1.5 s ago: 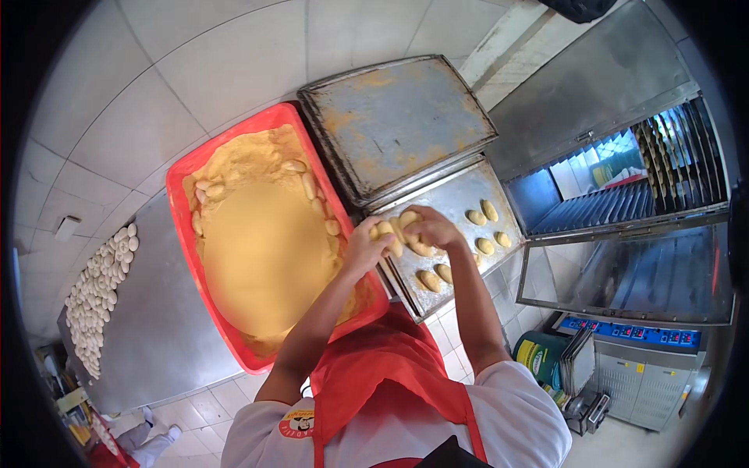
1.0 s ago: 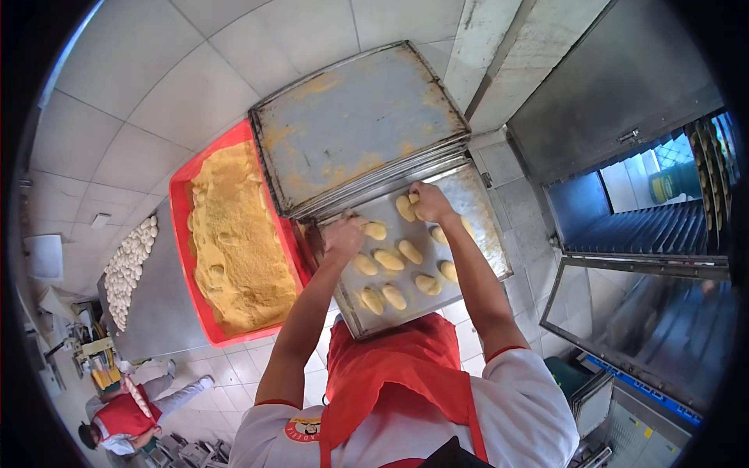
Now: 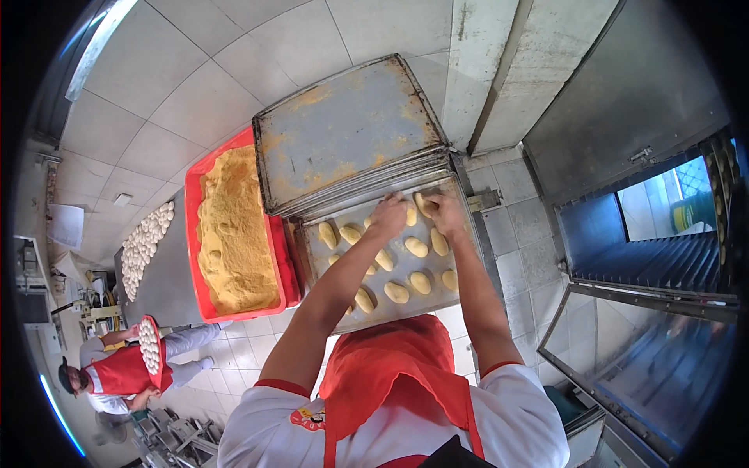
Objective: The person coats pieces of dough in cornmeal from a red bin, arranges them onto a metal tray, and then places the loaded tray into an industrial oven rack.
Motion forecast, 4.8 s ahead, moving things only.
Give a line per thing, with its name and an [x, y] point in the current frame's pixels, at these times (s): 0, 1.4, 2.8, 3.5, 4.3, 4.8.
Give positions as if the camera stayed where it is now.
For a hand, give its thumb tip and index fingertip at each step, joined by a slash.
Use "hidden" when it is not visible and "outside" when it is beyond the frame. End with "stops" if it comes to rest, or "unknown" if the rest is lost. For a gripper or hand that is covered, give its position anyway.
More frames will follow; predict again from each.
metal baking tray: [386, 257] [415, 273] [687, 232] [703, 216] hidden hidden
handful of coated dough pieces: [410, 214] [443, 233] hidden hidden hidden hidden
handful of coated dough pieces: [425, 205] [465, 232] hidden hidden hidden hidden
left hand: [404, 217]/[411, 205] [377, 330]/[380, 322] [673, 218]/[671, 219] [666, 255]/[666, 246] [348, 305]/[342, 293] [233, 272]/[221, 267]
right hand: [427, 207]/[426, 198] [485, 298]/[487, 306] [694, 313]/[688, 303] [638, 363]/[633, 357] [416, 343]/[407, 335] [271, 234]/[296, 216]

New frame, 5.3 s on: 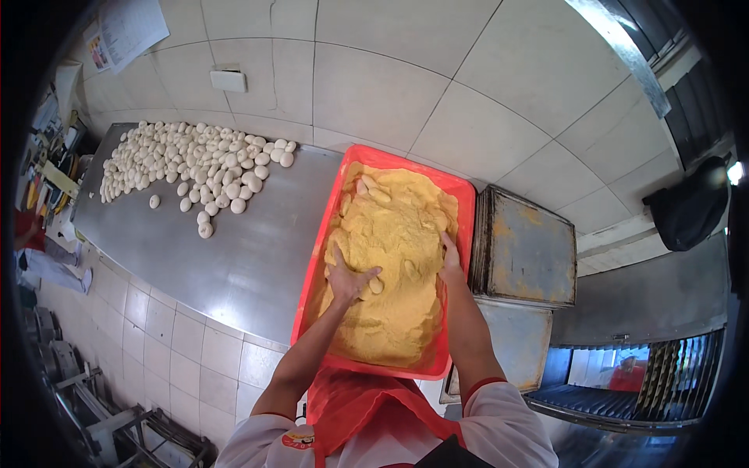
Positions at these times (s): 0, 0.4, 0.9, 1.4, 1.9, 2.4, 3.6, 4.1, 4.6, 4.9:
handful of coated dough pieces: hidden hidden [343, 299] [366, 261] [367, 267] [430, 322] [493, 367] [489, 375] [482, 372] [477, 374]
handful of coated dough pieces: hidden hidden [429, 277] [417, 269] [429, 290] [472, 343] [518, 363] [504, 371] [509, 368] [512, 370]
left hand: [377, 272]/[328, 245] [382, 256]/[378, 239] [350, 301]/[340, 275] [370, 267]/[361, 256] [376, 267]/[362, 253] [443, 318]/[445, 308] [509, 358]/[505, 345] [492, 363]/[495, 359] [474, 372]/[481, 365] [471, 359]/[480, 350]
right hand: [442, 232]/[434, 232] [420, 246]/[411, 248] [419, 285]/[426, 272] [409, 277]/[414, 263] [426, 295]/[430, 289] [473, 349]/[471, 339] [518, 365]/[522, 363] [505, 374]/[509, 368] [501, 372]/[506, 364] [498, 372]/[500, 363]

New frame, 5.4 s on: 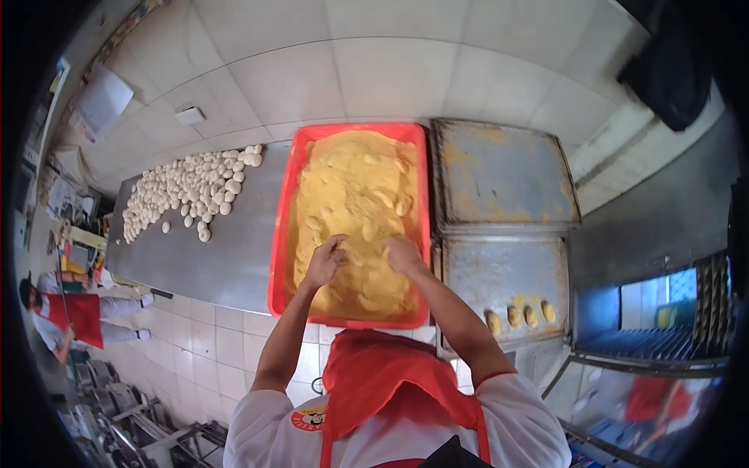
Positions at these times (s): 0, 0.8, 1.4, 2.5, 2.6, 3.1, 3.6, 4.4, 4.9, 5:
handful of coated dough pieces: hidden [319, 206] [464, 281] [511, 281] [504, 285] [494, 292] stops
handful of coated dough pieces: hidden [409, 207] [483, 276] [543, 278] [539, 273] [534, 284] [551, 286] stops
handful of coated dough pieces: hidden hidden hidden hidden hidden hidden hidden [315, 231] [375, 248] [407, 256]
handful of coated dough pieces: hidden hidden hidden hidden hidden hidden hidden [418, 179] [399, 248] [434, 256]
left hand: [343, 252]/[351, 241] [329, 209]/[324, 198] [465, 279]/[463, 273] [509, 272]/[515, 264] [500, 282]/[503, 279] [501, 269]/[500, 262] [351, 241]/[351, 227] [308, 215]/[315, 211] [382, 242]/[380, 238] [417, 252]/[415, 247]
right hand: [396, 245]/[390, 240] [405, 209]/[409, 203] [475, 275]/[478, 266] [542, 277]/[544, 270] [540, 283]/[543, 274] [541, 284]/[541, 281] [382, 216]/[378, 208] [401, 177]/[409, 170] [396, 248]/[401, 236] [430, 259]/[434, 246]

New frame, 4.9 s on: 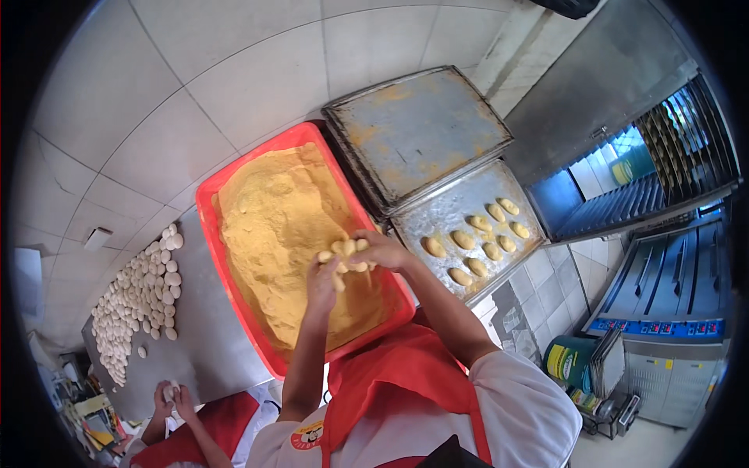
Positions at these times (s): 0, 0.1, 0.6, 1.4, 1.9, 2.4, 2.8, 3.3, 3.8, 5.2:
metal baking tray: [468, 232] [468, 232] [468, 232] [468, 232] [478, 228] [477, 231] [479, 233] [509, 238] [609, 204] [639, 174]
metal-framed glass cabinet door: [641, 220] [641, 220] [641, 220] [641, 220] [633, 225] [654, 256] [683, 247] stops
handful of coated dough pieces: [334, 264] [367, 255] [408, 221] [413, 218] [407, 220] [407, 220] [407, 220] [407, 220] [407, 220] hidden
handful of coated dough pieces: [355, 249] [391, 240] [439, 204] [465, 187] [463, 179] [463, 179] [463, 179] [463, 179] [463, 179] hidden
left hand: [338, 257]/[333, 253] [374, 248]/[370, 243] [420, 215]/[405, 210] [427, 217]/[420, 214] [412, 224]/[407, 218] [419, 273]/[399, 274] [420, 272]/[404, 277] [454, 287]/[434, 302] [554, 198]/[541, 207] [645, 186]/[642, 173]
right hand: [354, 256]/[351, 240] [391, 249]/[387, 233] [451, 202]/[452, 192] [489, 182]/[486, 177] [590, 226]/[592, 224] [555, 231]/[551, 227] [521, 227]/[520, 214] [543, 228]/[539, 225] [629, 257]/[623, 238] [664, 238]/[659, 230]

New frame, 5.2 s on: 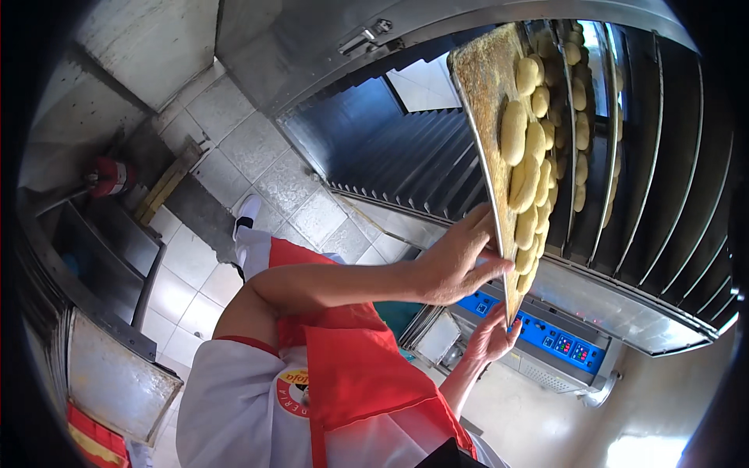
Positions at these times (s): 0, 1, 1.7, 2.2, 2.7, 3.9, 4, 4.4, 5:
metal baking tray: [509, 175] [570, 188] hidden hidden hidden hidden hidden hidden hidden
left hand: [508, 263]/[517, 216] [249, 336]/[224, 324] [187, 457]/[175, 445] [151, 461]/[138, 444] unknown
right hand: [520, 323]/[518, 296] [368, 307]/[361, 309] [192, 440]/[183, 431] [162, 424]/[159, 412] unknown

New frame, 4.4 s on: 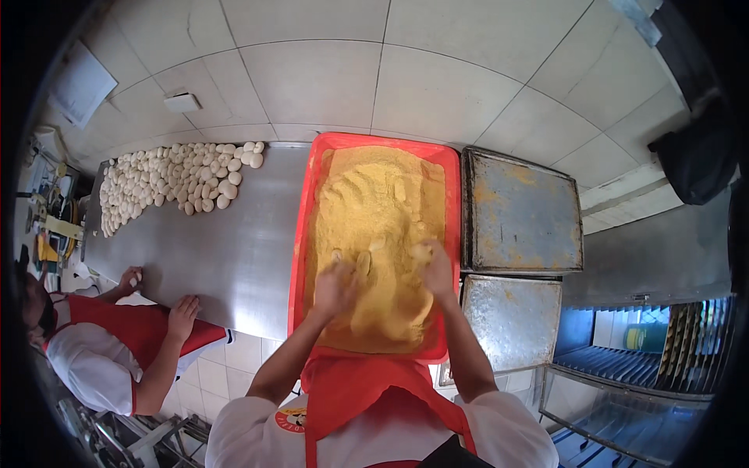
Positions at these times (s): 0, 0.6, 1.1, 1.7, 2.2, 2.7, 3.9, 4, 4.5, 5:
handful of coated dough pieces: [341, 259] [359, 258] [377, 275] [481, 357] [504, 362] [485, 350] [494, 352] [491, 353] [478, 355] [478, 355]
handful of coated dough pieces: [421, 252] [423, 252] [415, 275] [493, 349] [532, 343] [534, 338] [526, 348] stops
left hand: [363, 284]/[358, 263] [378, 264]/[363, 255] [383, 270]/[382, 259] [476, 352]/[478, 342] [531, 353]/[529, 336] [479, 346]/[479, 337] [484, 355]/[487, 343] [481, 352]/[481, 339] [470, 350]/[470, 336] [374, 295]/[363, 256]
right hand: [422, 262]/[422, 243] [425, 262]/[425, 250] [413, 286]/[419, 270] [492, 353]/[495, 345] [536, 340]/[534, 333] [534, 341]/[537, 335] [518, 355]/[522, 349] [535, 349]/[539, 343] [495, 350]/[493, 349] [419, 282]/[428, 272]

